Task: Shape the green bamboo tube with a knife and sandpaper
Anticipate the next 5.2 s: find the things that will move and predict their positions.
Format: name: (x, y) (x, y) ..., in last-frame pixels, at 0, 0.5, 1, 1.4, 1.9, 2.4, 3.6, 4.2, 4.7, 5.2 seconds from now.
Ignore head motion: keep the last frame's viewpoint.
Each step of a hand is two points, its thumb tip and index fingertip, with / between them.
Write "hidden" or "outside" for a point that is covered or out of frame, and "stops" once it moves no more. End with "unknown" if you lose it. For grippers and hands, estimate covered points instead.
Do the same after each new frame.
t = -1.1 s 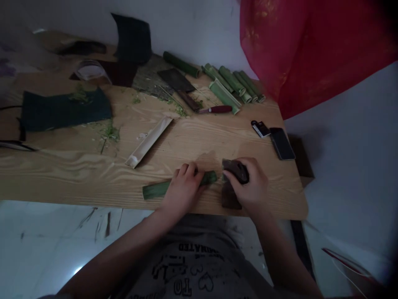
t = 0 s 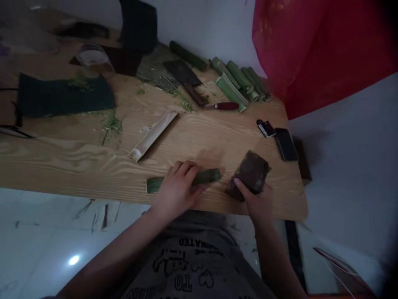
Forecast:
green split bamboo tube: (184, 180) (185, 183) (187, 184) (186, 183) (185, 179) (187, 180) (187, 180) (191, 184) (172, 151) (176, 176)
folded brown sandpaper: (250, 174) (229, 172) (229, 169) (228, 163) (227, 159) (228, 161) (240, 171) (239, 158) (248, 165) (237, 169)
left hand: (206, 186)/(205, 172) (203, 185)/(199, 176) (207, 185)/(203, 179) (202, 176)/(203, 177) (203, 173)/(205, 175) (204, 172)/(205, 174) (203, 175)/(205, 174) (205, 180)/(208, 180) (176, 130)/(183, 140) (173, 143)/(191, 151)
right hand: (232, 180)/(236, 180) (219, 178)/(225, 180) (220, 174)/(226, 174) (219, 169)/(227, 172) (219, 165)/(229, 174) (220, 164)/(232, 176) (231, 175)/(236, 182) (233, 159)/(237, 163) (242, 167)/(243, 166) (229, 174)/(231, 173)

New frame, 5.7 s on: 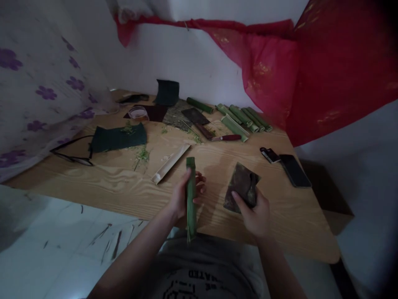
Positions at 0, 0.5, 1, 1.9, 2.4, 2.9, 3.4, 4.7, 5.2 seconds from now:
green split bamboo tube: (191, 198) (195, 199) (198, 200) (199, 196) (200, 200) (201, 194) (202, 196) (204, 200) (202, 201)
folded brown sandpaper: (242, 189) (210, 200) (207, 189) (230, 170) (237, 167) (245, 168) (243, 172) (241, 170) (241, 166)
right hand: (234, 192)/(238, 186) (221, 194)/(216, 185) (220, 188)/(209, 179) (218, 173)/(226, 171) (224, 170)/(232, 166) (222, 178)/(230, 172) (224, 180)/(231, 173) (222, 177)/(231, 172) (221, 173)/(229, 170)

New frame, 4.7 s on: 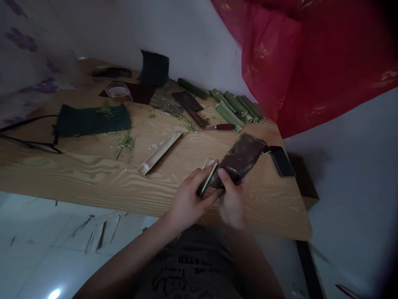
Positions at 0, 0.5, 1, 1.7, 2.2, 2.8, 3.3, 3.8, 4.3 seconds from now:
green split bamboo tube: (198, 193) (196, 193) (191, 178) (202, 139) (219, 111) (216, 119) (223, 117) (221, 125) (220, 134)
folded brown sandpaper: (238, 161) (238, 157) (247, 163) (270, 137) (283, 126) (247, 122) (234, 127) (259, 120) (308, 79)
left hand: (219, 190)/(217, 163) (219, 184)/(215, 157) (201, 161)/(200, 147) (223, 118)/(222, 114) (239, 102)/(258, 59) (232, 113)/(258, 89) (236, 121)/(257, 97) unknown
right hand: (218, 169)/(226, 163) (217, 164)/(225, 161) (222, 168)/(231, 166) (249, 140)/(256, 136) (283, 104)/(276, 90) (265, 108)/(254, 99) (271, 112)/(259, 100) (279, 104)/(266, 96) (276, 90)/(277, 96)

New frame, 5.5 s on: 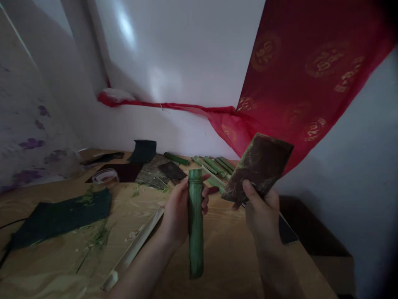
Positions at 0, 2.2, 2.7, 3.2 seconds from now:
green split bamboo tube: (196, 223) (208, 207) (209, 208) (205, 207)
folded brown sandpaper: (259, 169) (238, 180) stops
left hand: (191, 177)/(210, 175) (219, 208)/(213, 193) (210, 200)/(211, 195) (207, 191)/(210, 204)
right hand: (242, 180)/(239, 183) (233, 181)/(232, 179) (233, 183)/(235, 174) (232, 186)/(231, 178)

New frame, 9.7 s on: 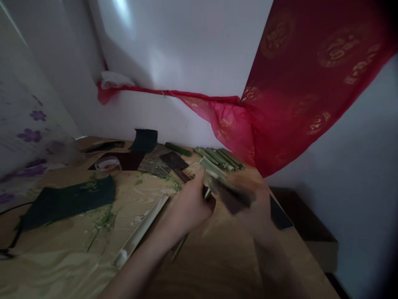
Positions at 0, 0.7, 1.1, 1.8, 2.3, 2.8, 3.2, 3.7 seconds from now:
green split bamboo tube: (194, 212) (186, 215) (189, 212) (176, 202) (167, 196) (144, 206) (163, 229) (190, 188)
folded brown sandpaper: (229, 194) (277, 160) (247, 163) (200, 215) (206, 237) (200, 226) (195, 218) (195, 218)
left hand: (211, 197)/(215, 182) (199, 174)/(200, 175) (180, 157)/(198, 159) unknown
right hand: (220, 192)/(218, 190) (235, 172)/(241, 169) (223, 180)/(229, 170) (226, 200)/(213, 193) (219, 225)/(209, 214) unknown

